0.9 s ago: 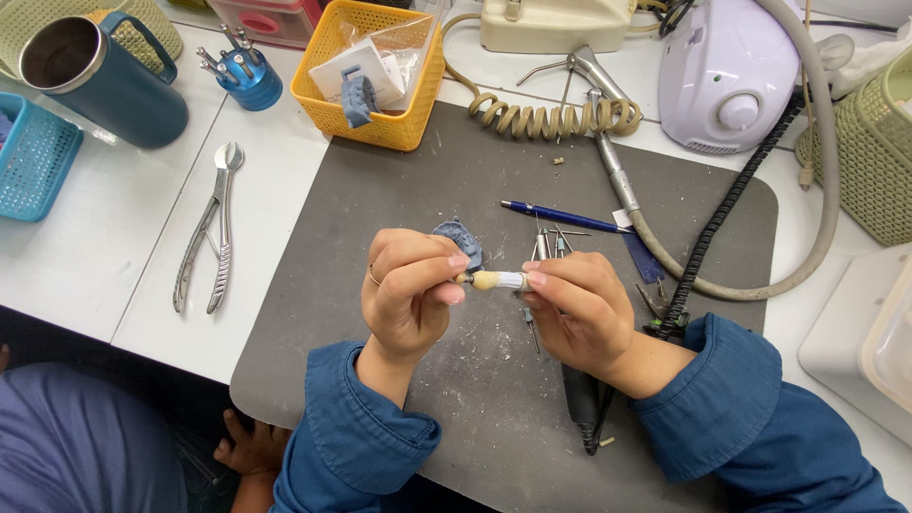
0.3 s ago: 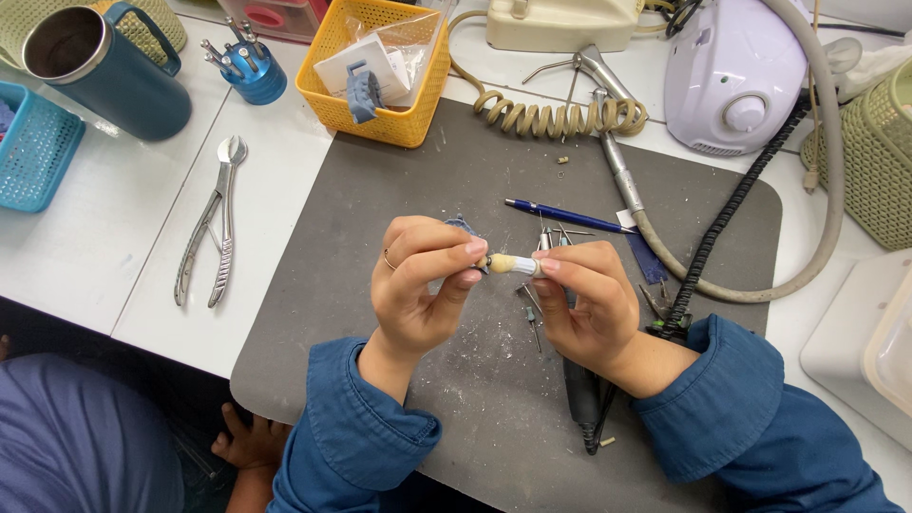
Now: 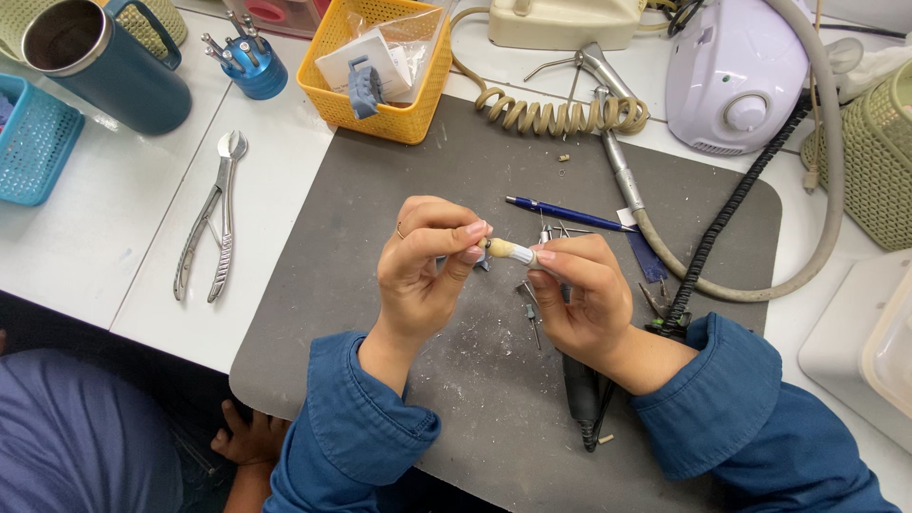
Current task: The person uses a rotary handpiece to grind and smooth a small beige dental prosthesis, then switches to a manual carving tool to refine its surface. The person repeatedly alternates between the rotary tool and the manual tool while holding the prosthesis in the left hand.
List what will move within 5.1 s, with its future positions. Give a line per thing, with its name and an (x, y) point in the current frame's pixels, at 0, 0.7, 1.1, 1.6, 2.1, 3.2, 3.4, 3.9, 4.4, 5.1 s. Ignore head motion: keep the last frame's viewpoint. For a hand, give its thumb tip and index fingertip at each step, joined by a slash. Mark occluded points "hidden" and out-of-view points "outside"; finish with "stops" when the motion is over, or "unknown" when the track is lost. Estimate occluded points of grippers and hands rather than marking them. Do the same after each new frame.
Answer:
white holder stick with beige dental prosthesis: (524, 255) (513, 243) (511, 241) (522, 260) (540, 314) (610, 332) (586, 269) (510, 267) (461, 275) (469, 292)
silver metal carving tool: (544, 239) (544, 239) (544, 239) (544, 239) (544, 239) (544, 239) (544, 239) (544, 239) (555, 277) (560, 219)
left hand: (489, 247)/(483, 236) (478, 214)/(513, 196) (471, 201)/(505, 189) (456, 202)/(499, 185) (494, 228)/(584, 241) (518, 259)/(616, 275) (519, 217)/(595, 232) (457, 193)/(491, 242) (423, 191)/(442, 242) (449, 203)/(462, 259)
right hand: (529, 274)/(548, 256) (513, 265)/(513, 238) (513, 259)/(523, 233) (530, 277)/(539, 254) (562, 344)/(563, 326) (638, 361)/(646, 334) (621, 281)/(624, 267) (572, 206)/(558, 216) (545, 246)/(550, 200) (572, 208)/(599, 178)

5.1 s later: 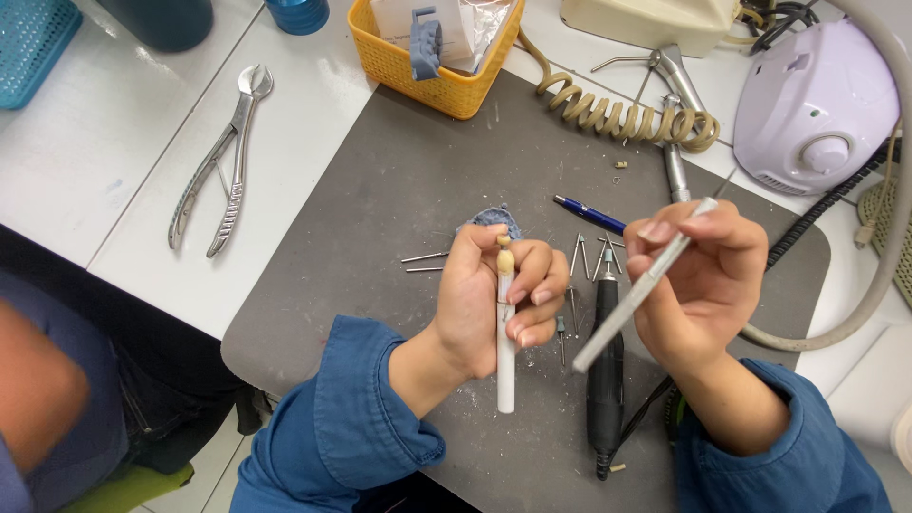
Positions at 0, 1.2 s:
white holder stick with beige dental prosthesis: (506, 328) (535, 339)
silver metal carving tool: (644, 285) (649, 350)
left hand: (498, 224)/(504, 291) (540, 247)/(562, 284)
right hand: (642, 263)/(684, 239) (579, 325)/(597, 308)

